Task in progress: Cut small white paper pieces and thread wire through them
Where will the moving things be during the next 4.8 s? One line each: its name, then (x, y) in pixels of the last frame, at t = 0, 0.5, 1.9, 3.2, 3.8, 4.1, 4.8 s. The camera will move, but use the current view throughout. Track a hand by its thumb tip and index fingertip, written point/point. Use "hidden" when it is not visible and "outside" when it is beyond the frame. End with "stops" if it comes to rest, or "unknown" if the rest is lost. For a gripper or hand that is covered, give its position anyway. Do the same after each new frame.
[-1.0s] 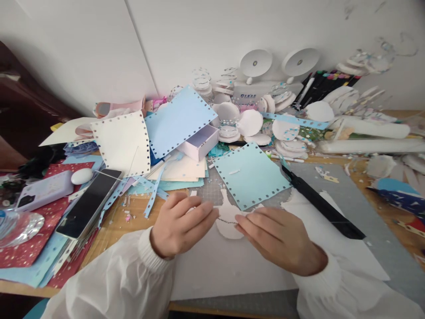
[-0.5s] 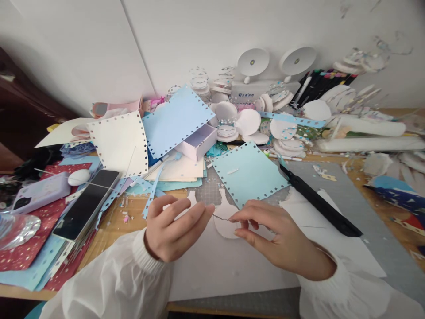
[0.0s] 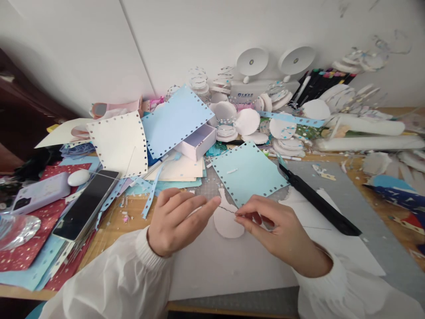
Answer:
thin metal wire: (227, 210) (227, 213) (229, 216) (227, 207) (236, 235) (232, 227) (227, 231)
left hand: (208, 207)/(217, 201) (214, 211)/(217, 206) (214, 212)/(219, 209) (204, 209)/(215, 206) (214, 230)/(222, 239) (212, 238)/(223, 229) (208, 248)/(222, 229)
right hand: (240, 217)/(238, 220) (244, 219)/(238, 217) (247, 219)/(249, 229) (240, 211)/(236, 207) (269, 249)/(254, 235) (253, 234)/(241, 230) (243, 236)/(235, 249)

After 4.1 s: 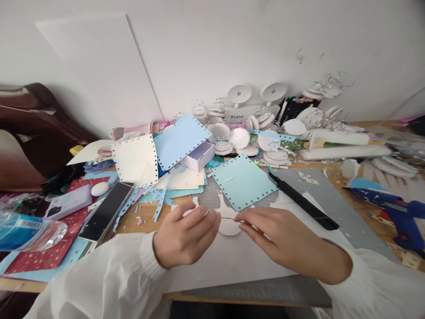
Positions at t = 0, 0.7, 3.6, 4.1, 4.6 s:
clear plastic bottle with blue cap and label: (22, 231) (22, 231) (194, 273) (203, 281) (191, 302)
left hand: (212, 224)/(221, 219) (209, 230)/(220, 218) (207, 263)/(211, 245) (198, 232)/(225, 259) (190, 285)/outside
right hand: (244, 224)/(236, 223) (237, 225)/(231, 237) unknown

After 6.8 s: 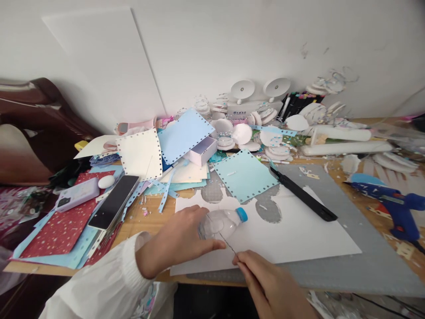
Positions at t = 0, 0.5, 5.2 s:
thin metal wire: (229, 245) (233, 235) hidden
clear plastic bottle with blue cap and label: (205, 231) (197, 240) (233, 314)
left hand: (227, 244)/(211, 221) (226, 237)/(204, 220) (242, 279)/(266, 300)
right hand: (244, 263)/(237, 272) (258, 252)/(243, 258) (242, 252)/(243, 250)

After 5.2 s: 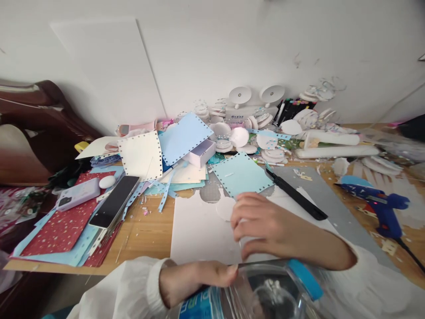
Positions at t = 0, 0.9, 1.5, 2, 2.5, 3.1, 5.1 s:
thin metal wire: hidden (222, 233) (225, 234) (228, 236) (230, 255) (233, 258) (236, 269)
clear plastic bottle with blue cap and label: (229, 300) (197, 250) (200, 262) (202, 266) (205, 276) (209, 280) (216, 287)
left hand: (237, 268)/(259, 288) (224, 235)/(213, 221) (217, 231)/(222, 223) (221, 239)/(222, 225) (225, 248)/(226, 232) (229, 258)/(233, 233) (232, 260)/(250, 267)
right hand: (238, 246)/(239, 244) (229, 239)/(227, 212) (227, 243)/(229, 217) (234, 237)/(245, 239) (237, 252)/(248, 248) (241, 255)/(235, 228) (255, 305)/(226, 238)

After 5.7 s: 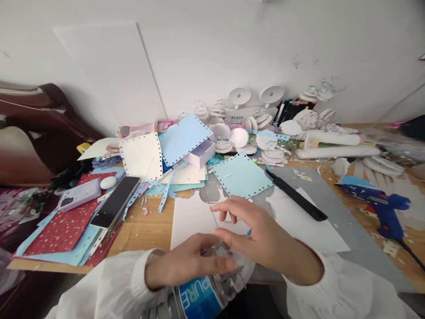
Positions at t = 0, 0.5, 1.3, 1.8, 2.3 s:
thin metal wire: (218, 227) (227, 227) (227, 211) (224, 214) (223, 211)
clear plastic bottle with blue cap and label: (203, 292) (199, 252) (206, 222) (202, 225) (198, 228)
left hand: (236, 263)/(232, 264) (223, 219)/(228, 227) (213, 196)/(229, 206) unknown
right hand: (221, 230)/(215, 218) (237, 217)/(233, 221) (236, 202)/(228, 185) (238, 211)/(218, 188) (235, 205)/(217, 186)

